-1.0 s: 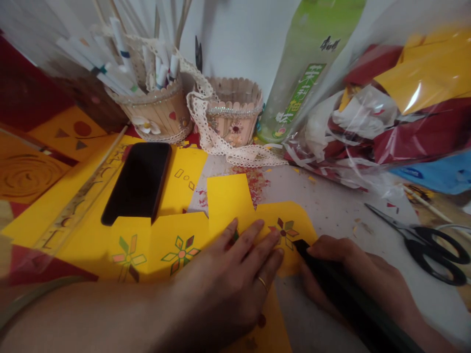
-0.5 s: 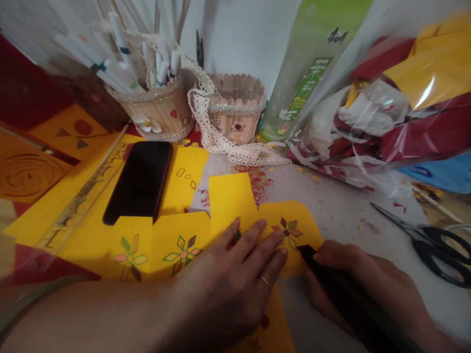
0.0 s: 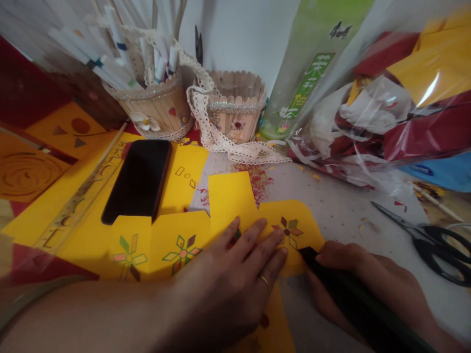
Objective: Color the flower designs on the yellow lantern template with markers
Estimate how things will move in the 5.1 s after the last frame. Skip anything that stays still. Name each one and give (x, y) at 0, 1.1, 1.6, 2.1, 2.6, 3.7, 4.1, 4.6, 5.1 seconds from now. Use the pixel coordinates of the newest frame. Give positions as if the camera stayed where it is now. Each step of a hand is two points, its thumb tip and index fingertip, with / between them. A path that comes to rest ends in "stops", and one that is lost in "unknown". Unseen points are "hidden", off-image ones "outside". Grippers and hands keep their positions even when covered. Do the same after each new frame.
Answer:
yellow lantern template with flower designs: (213, 233) (222, 221) (222, 221) (222, 221) (222, 220) (219, 231) stops
thick black pen tool: (355, 303) (368, 309) (366, 311) (365, 318) hidden (355, 296) (350, 296) (347, 300) hidden
left hand: (273, 286)/(284, 252) (261, 283)/(288, 267) (263, 282)/(288, 267) (261, 285)/(287, 267) (263, 284)/(287, 266) (269, 284)/(291, 258) (269, 284)/(290, 257) (269, 286)/(291, 258) (273, 287)/(290, 258)
right hand: (316, 265)/(323, 267) (315, 268)/(315, 274) (317, 273)/(318, 283) (314, 282)/(323, 301) unknown

